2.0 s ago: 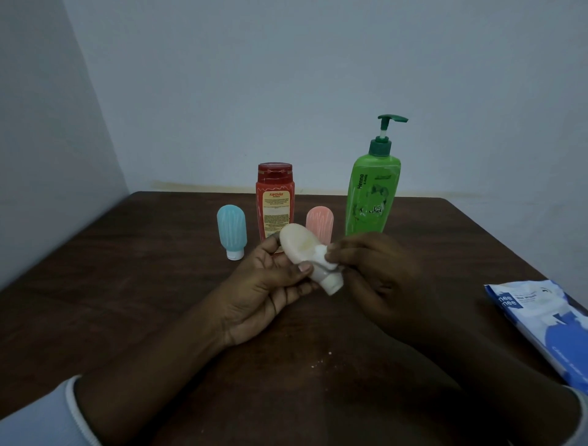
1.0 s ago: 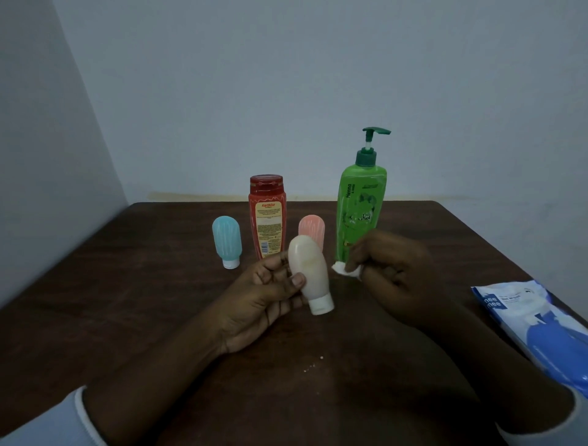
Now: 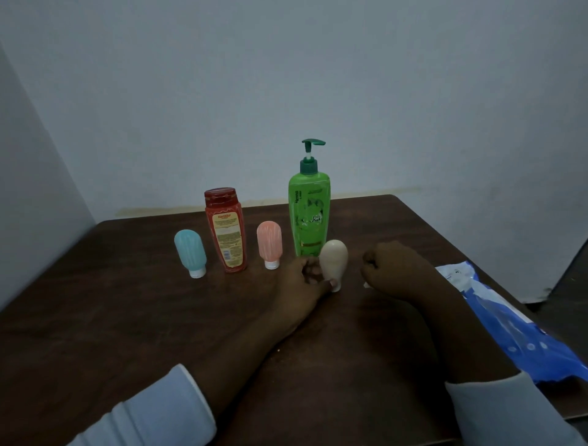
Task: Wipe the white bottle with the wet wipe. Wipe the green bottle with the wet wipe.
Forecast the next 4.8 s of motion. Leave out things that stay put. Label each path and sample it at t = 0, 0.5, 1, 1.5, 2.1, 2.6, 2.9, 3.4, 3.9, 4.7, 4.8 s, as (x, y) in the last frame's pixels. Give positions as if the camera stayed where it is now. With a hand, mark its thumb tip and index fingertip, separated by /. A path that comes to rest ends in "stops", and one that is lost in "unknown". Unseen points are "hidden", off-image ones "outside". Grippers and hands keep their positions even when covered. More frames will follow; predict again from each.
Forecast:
small white squeeze bottle: (334, 263) (349, 242) (348, 237) stops
white wet wipe: (367, 285) (371, 287) (367, 285) (363, 282) (361, 238) (369, 235) (372, 222) (340, 237) (201, 310) (205, 310) (210, 315)
green pump bottle: (310, 210) (310, 210) (310, 210) (310, 210) (310, 210) (309, 213) (282, 237) (264, 311) (257, 317) (258, 316) (264, 312)
left hand: (336, 284)/(326, 266) (350, 259)/(343, 257) (347, 253)/(341, 252) (349, 255)/(344, 257) (310, 176)/(311, 146) (312, 173)/(303, 104) (252, 206)/(215, 145) (212, 352)/(197, 326) (216, 359)/(200, 332) (212, 355)/(200, 337) (211, 353)/(201, 337)
right hand: (366, 265)/(376, 278) (365, 264)/(375, 277) (363, 262)/(373, 275) (360, 259)/(370, 273) (373, 236)/(363, 237) (384, 232)/(382, 237) (387, 220)/(376, 219) (348, 242)/(338, 225) (242, 322)/(205, 304) (238, 323)/(212, 304) (234, 335)/(213, 315)

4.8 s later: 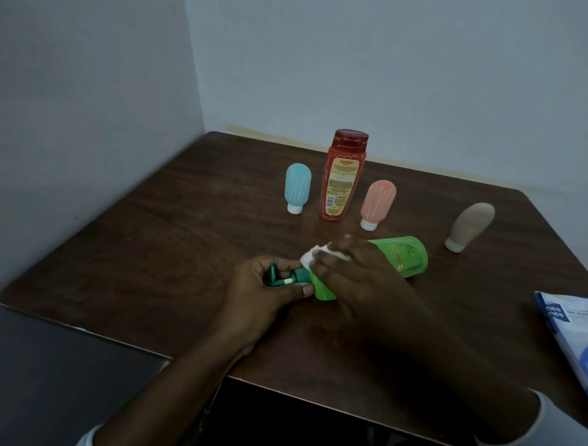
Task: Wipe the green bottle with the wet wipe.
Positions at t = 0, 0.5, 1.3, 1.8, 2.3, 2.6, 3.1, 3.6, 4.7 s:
white wet wipe: (315, 256) (331, 246) (313, 252) (398, 238) (363, 241) (407, 237) (420, 248) (421, 249) (420, 259)
green pump bottle: (354, 269) (343, 275) (356, 271) (349, 271) (346, 269) (349, 268) (349, 268) (349, 270) (345, 264)
right hand: (333, 283)/(317, 257) (340, 281)/(331, 246) (348, 275)/(321, 241) (411, 247)/(395, 231) (392, 256)/(367, 231) (430, 248)/(410, 237) (433, 253)/(429, 252) (427, 256)/(422, 250) (424, 272)/(414, 258)

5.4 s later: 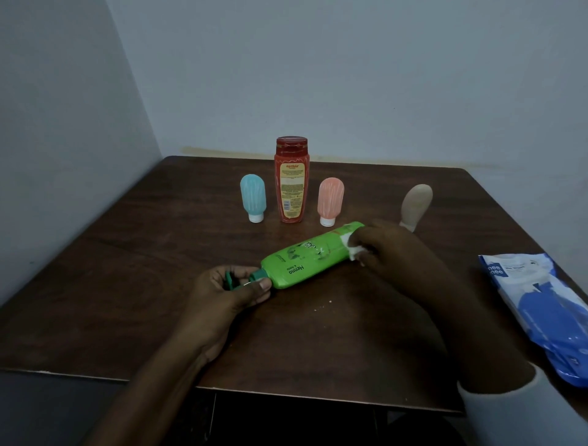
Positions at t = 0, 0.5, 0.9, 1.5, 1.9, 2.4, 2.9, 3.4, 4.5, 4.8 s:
white wet wipe: (352, 245) (284, 281) (337, 253) (348, 240) (324, 247) (295, 257) (282, 257) (284, 274) (321, 250) (303, 253)
green pump bottle: (305, 258) (314, 255) (310, 265) (312, 267) (313, 270) (316, 270) (314, 272) (316, 263) (316, 274) (316, 275)
left hand: (266, 287)/(263, 275) (270, 291)/(263, 277) (271, 293)/(263, 278) (274, 296)/(264, 278) (276, 299)/(266, 278) (278, 298)/(267, 276) (278, 302)/(268, 279) (274, 290)/(266, 274) (280, 303)/(269, 280) (278, 304)/(268, 281)
right hand: (359, 254)/(352, 248) (301, 294)/(290, 283) (331, 264)/(331, 262) (345, 250)/(344, 249) (336, 254)/(330, 249) (312, 278)/(301, 260) (297, 267)/(282, 252) (303, 304)/(286, 278) (323, 256)/(312, 244) (320, 260)/(303, 238)

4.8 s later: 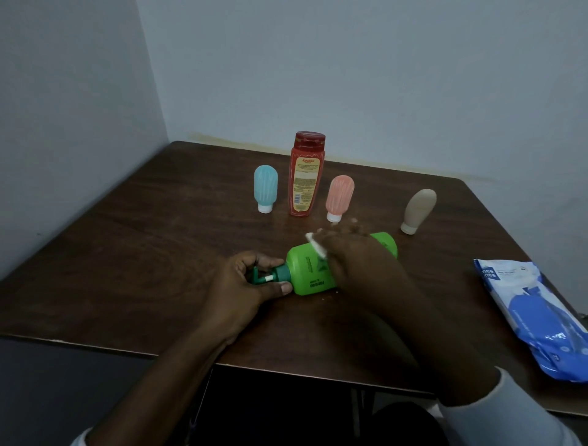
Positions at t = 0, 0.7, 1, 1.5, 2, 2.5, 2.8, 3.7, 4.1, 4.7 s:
white wet wipe: (315, 244) (301, 252) (370, 239) (322, 245) (301, 271) (380, 257) (306, 266) (313, 262) (383, 247) (294, 260)
green pump bottle: (328, 265) (330, 266) (333, 265) (329, 265) (334, 261) (331, 265) (336, 264) (337, 262) (334, 260) (341, 261)
left hand: (290, 290)/(281, 268) (288, 291)/(282, 267) (289, 289)/(283, 266) (285, 283)/(276, 250) (285, 269)/(283, 265) (283, 264)/(284, 266) (283, 266)/(284, 268) (283, 261)/(286, 266) (284, 261)/(287, 266) (286, 262)/(287, 272)
right hand: (332, 252)/(315, 230) (319, 261)/(301, 234) (382, 243)/(366, 233) (333, 266)/(317, 227) (324, 298)/(302, 274) (391, 286)/(382, 252) (328, 289)/(311, 261) (335, 283)/(317, 248) (397, 265)/(383, 238) (309, 276)/(292, 249)

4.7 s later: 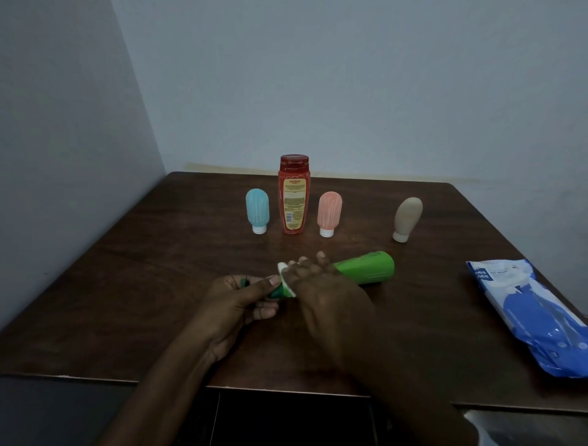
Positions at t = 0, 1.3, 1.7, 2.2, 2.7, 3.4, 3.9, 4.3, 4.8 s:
white wet wipe: (286, 278) (361, 253) (364, 244) (298, 269) (374, 250) (375, 250) (326, 262) (350, 254) (295, 275)
green pump bottle: (331, 275) (327, 270) (329, 282) (329, 280) (326, 282) (328, 282) (323, 284) (324, 283) (326, 278)
left hand: (278, 281)/(280, 291) (296, 295)/(288, 271) (288, 292)/(283, 293) (282, 291)/(282, 288) (280, 290)/(280, 288) (283, 299)/(280, 284) (287, 308)/(280, 286) (286, 310)/(282, 284) (285, 304)/(283, 288)
right hand: (301, 293)/(283, 268) (374, 268)/(361, 246) (379, 251)/(368, 237) (314, 291)/(300, 270) (386, 257)/(376, 246) (384, 263)/(373, 247) (346, 288)/(332, 263) (361, 268)/(346, 246) (309, 298)/(295, 283)

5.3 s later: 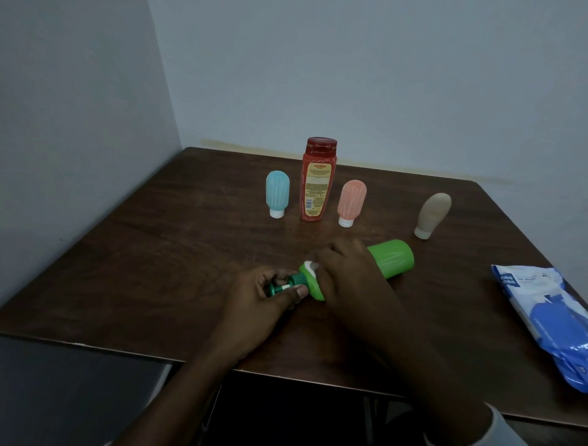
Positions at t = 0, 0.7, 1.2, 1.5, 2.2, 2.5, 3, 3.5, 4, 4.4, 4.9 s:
white wet wipe: (311, 269) (331, 283) (410, 259) (337, 279) (328, 274) (392, 253) (341, 273) (415, 254) (402, 251) (313, 282) (403, 250)
green pump bottle: (347, 269) (347, 270) (349, 273) (350, 272) (352, 274) (350, 277) (351, 271) (353, 278) (354, 281) (360, 277) (353, 280)
left hand: (302, 290)/(302, 285) (299, 286)/(301, 282) (298, 285)/(302, 282) (298, 287)/(302, 283) (298, 291)/(302, 284) (299, 288)/(302, 282) (297, 281)/(301, 284) (301, 295)/(306, 280) (306, 308)/(305, 280) stops
right hand: (318, 265)/(312, 264) (334, 307)/(329, 297) (415, 278)/(411, 269) (347, 308)/(337, 295) (337, 305)/(320, 284) (401, 270)/(395, 248) (359, 305)/(341, 275) (420, 260)/(416, 256) (405, 253)/(404, 254) (333, 297)/(313, 253) (409, 264)/(400, 245)

